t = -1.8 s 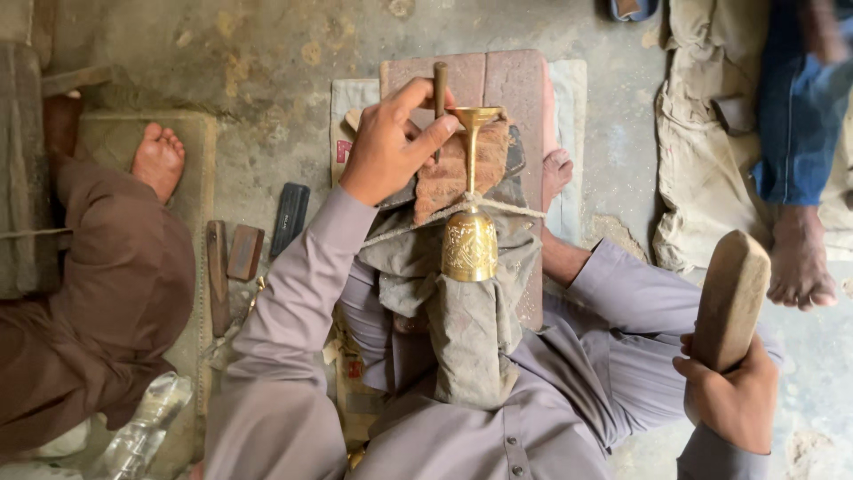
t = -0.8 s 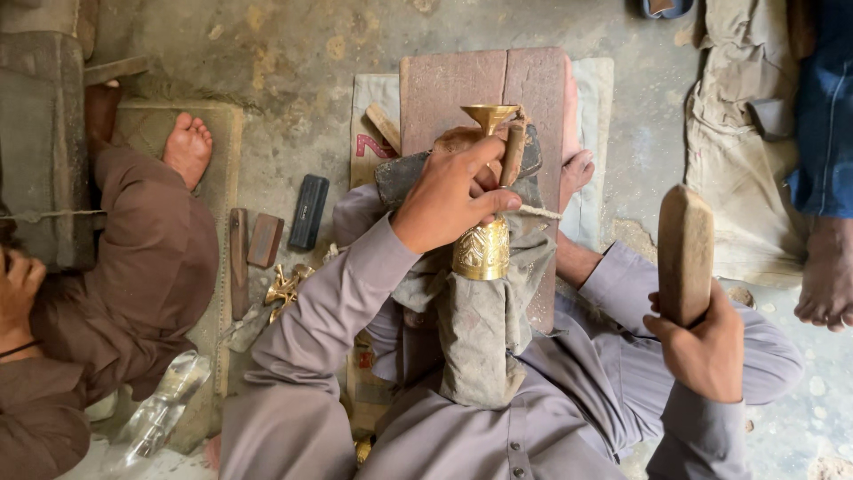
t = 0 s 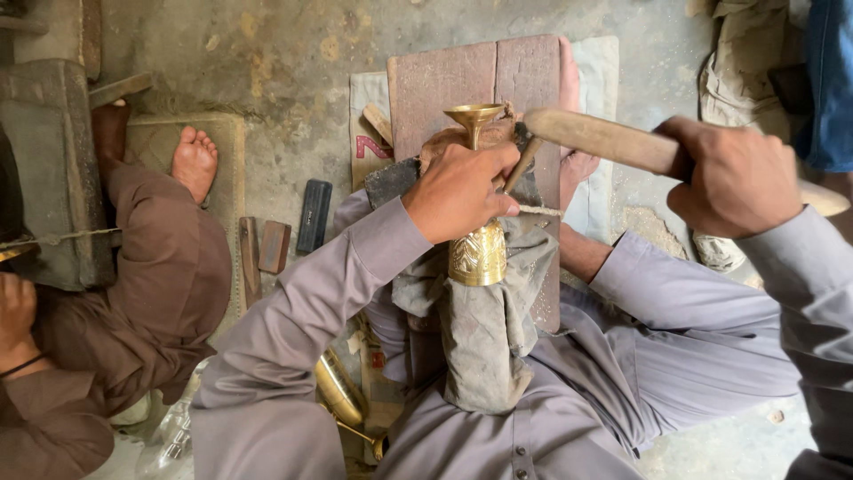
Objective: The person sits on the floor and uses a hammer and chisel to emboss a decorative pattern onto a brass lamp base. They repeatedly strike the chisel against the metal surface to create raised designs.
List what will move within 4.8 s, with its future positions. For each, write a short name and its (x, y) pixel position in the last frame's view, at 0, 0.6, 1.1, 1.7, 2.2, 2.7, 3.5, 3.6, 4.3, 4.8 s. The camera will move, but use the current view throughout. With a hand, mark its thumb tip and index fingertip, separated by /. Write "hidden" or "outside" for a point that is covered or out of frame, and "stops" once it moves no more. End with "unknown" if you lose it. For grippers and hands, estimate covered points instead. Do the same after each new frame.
small metal chisel: (520, 167) (520, 160) (517, 163) (513, 163) (509, 164) (504, 170) (502, 173) (503, 170) (448, 82) (507, 99)
wooden mallet stick: (640, 151) (676, 103) (650, 144) (643, 136) (648, 144) (668, 106) (659, 110) (627, 147) (633, 266) (682, 300)
left hand: (517, 205)/(503, 172) (518, 201)/(506, 165) (511, 203)/(510, 164) (505, 206)/(506, 170) (501, 206)/(506, 171) (500, 211)/(496, 179) (496, 211)/(490, 184) (494, 209)/(489, 182) (458, 110)/(460, 103) (497, 125)/(485, 100)
right hand: (694, 186)/(672, 142) (678, 166)/(695, 106) (703, 169)/(688, 136) (679, 179)/(673, 133) (679, 177)/(676, 141) (665, 163)/(689, 125) (665, 165)/(684, 125) (665, 173)/(659, 127) (612, 311)/(624, 274) (638, 343)/(655, 318)

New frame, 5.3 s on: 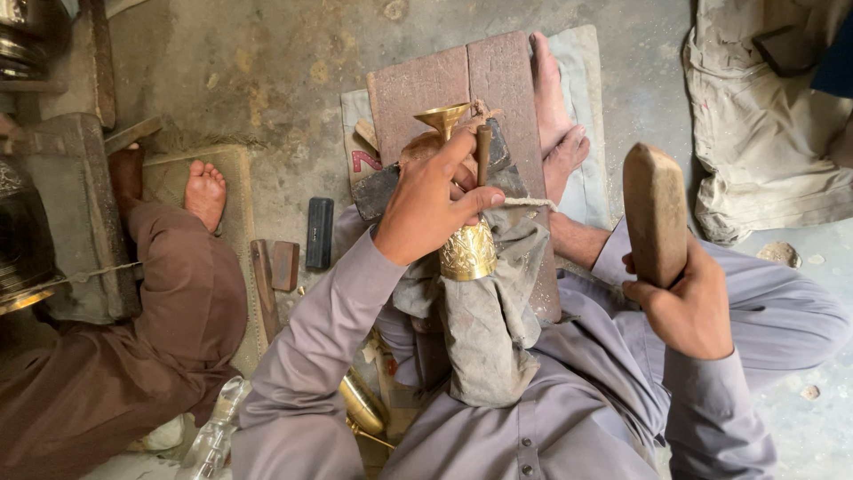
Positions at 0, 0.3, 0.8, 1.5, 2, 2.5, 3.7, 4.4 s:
small metal chisel: (482, 157) (499, 146) (492, 152) (493, 155) (497, 150) (499, 153) (498, 158) (505, 164)
wooden mallet stick: (657, 224) (635, 147) (581, 127) (598, 131) (611, 89) (604, 126) (620, 122) (634, 136)
left hand: (499, 193)/(482, 139) (506, 181)/(486, 153) (501, 188)/(480, 158) (499, 191)/(481, 165) (502, 189)/(480, 168) (502, 186)/(482, 167) (501, 192)/(489, 168) (504, 199)/(495, 174)
right hand: (633, 284)/(644, 250) (630, 207)/(644, 162) (627, 144)/(613, 112) (640, 147)/(627, 110) (640, 155)/(626, 119) (644, 154)/(632, 113) (649, 156)/(645, 117) (662, 161)/(659, 123)

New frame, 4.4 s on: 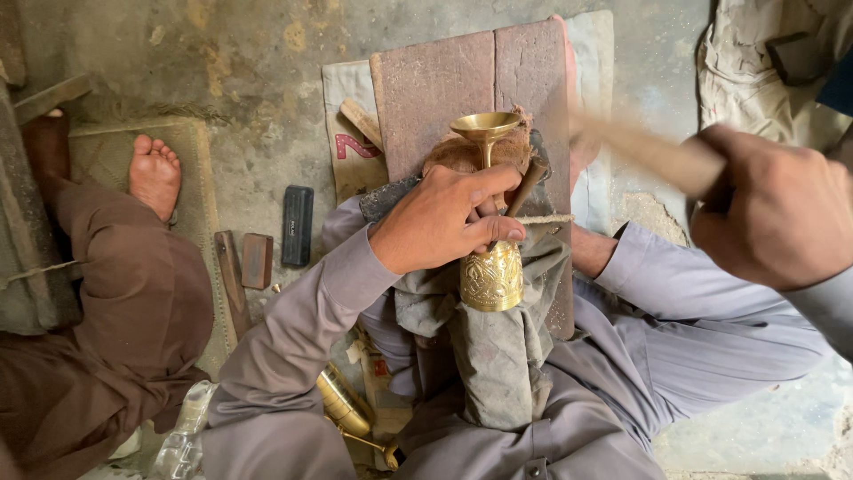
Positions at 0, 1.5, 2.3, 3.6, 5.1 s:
small metal chisel: (525, 188) (523, 193) (466, 138) (529, 166) (534, 173)
wooden mallet stick: (669, 160) (740, 122) (798, 279) (651, 138) (668, 140)
left hand: (525, 230)/(512, 197) (524, 237)/(506, 200) (486, 168)/(472, 156) (534, 208)/(513, 180) (537, 212)/(507, 188)
right hand: (699, 192)/(699, 148) (746, 195)/(726, 160) (740, 327)/(774, 281) (681, 164)/(671, 117) (692, 176)/(690, 134)

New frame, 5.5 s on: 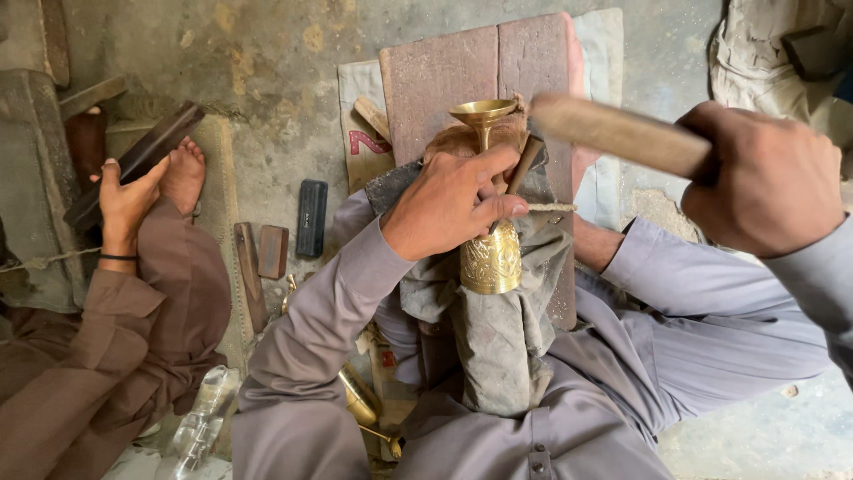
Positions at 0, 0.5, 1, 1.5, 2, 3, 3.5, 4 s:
engraved brass goblet-shaped lamp base: (490, 247) (490, 247) (490, 247) (490, 247) (512, 205) (474, 218) (508, 210) (513, 216)
small metal chisel: (524, 167) (522, 164) (524, 176) (384, 286) hidden hidden hidden hidden
wooden mallet stick: (650, 143) (695, 96) (691, 127) (631, 326) (637, 337) (651, 359) stops
grey cloth: (500, 325) (500, 325) (500, 325) (500, 325) (501, 270) (511, 269) (511, 269) (501, 259)
knotted white rope: (544, 207) (544, 207) (544, 207) (544, 207) (509, 172) (455, 180) (483, 168) (482, 173)
speckled stone block: hidden hidden hidden hidden hidden hidden (523, 345) (500, 340)
left hand: (527, 203)/(505, 176) (525, 206)/(508, 180) (527, 213)/(515, 176) (404, 292)/(400, 290) (540, 390)/(496, 306) (478, 341)/(498, 328) (505, 333)/(496, 305) (504, 367)/(505, 328)
right hand: (696, 172)/(694, 124) (693, 171)/(705, 125) (715, 177)/(714, 139) (608, 362)/(643, 347) (508, 227)/(551, 186) (539, 211)/(534, 189) (572, 225)/(561, 175) (562, 232)/(568, 177)

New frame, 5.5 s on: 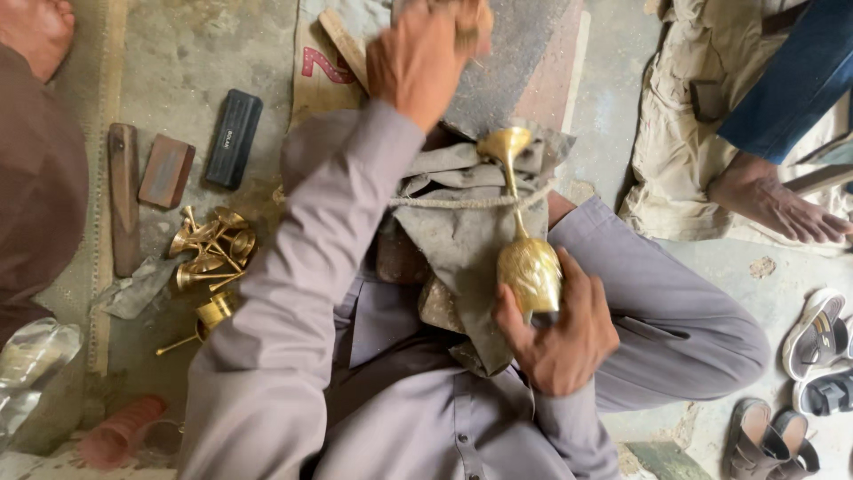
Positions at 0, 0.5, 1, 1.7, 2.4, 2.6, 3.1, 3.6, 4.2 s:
engraved brass goblet-shaped lamp base: (525, 252) (513, 267) (504, 286) (510, 275) (483, 286) (508, 287) (511, 277) (511, 280) (519, 279)
orange rag: (469, 21) hidden hidden (458, 43) stops
dark rectangular slab: (504, 64) hidden hidden (514, 85) (512, 91) (509, 91) (499, 104) stops
knotted white rope: (493, 203) (492, 202) (481, 217) (481, 217) (488, 224) (496, 224) (497, 215) (509, 231) (509, 231)
speckled stone block: (443, 307) (443, 307) (443, 307) (443, 307) (443, 307) (443, 307) (434, 311) (427, 315) hidden
right hand: (502, 287)/(562, 251) (485, 313)/(548, 263) (524, 345)/(566, 270) (506, 350)/(541, 273) (480, 346)/(481, 280) (510, 326)/(514, 273) (527, 317)/(521, 258) (525, 314)/(521, 257) (521, 309)/(526, 262)

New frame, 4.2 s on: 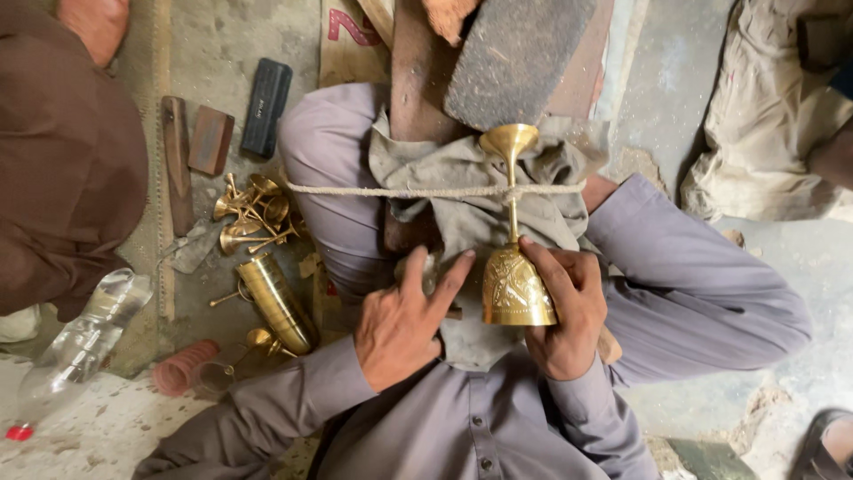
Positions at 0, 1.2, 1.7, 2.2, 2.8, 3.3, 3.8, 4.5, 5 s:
engraved brass goblet-shaped lamp base: (514, 259) (500, 265) (497, 276) (485, 285) (485, 285) (479, 301) (475, 294) (467, 276) (461, 277)
small metal chisel: hidden hidden hidden (403, 103) (459, 81) (556, 44) (543, 14) (446, 83) (521, 128)
wooden mallet stick: (606, 344) (606, 344) (606, 344) (623, 309) (634, 289) (591, 299) (591, 299) (559, 248) (642, 216)
dark rectangular slab: (520, 53) hidden hidden (507, 72) (507, 72) (539, 81) (539, 50) (528, 34) (528, 34)
grey cloth: (477, 220) (501, 233) stops
right hand: (525, 288)/(529, 240) (496, 308)/(504, 259) (489, 312)/(503, 260) (563, 273)/(581, 256) (586, 330)/(643, 318) (446, 354)/(479, 314) (419, 366)/(474, 306) (536, 264)/(557, 244) (609, 256)/(643, 226)

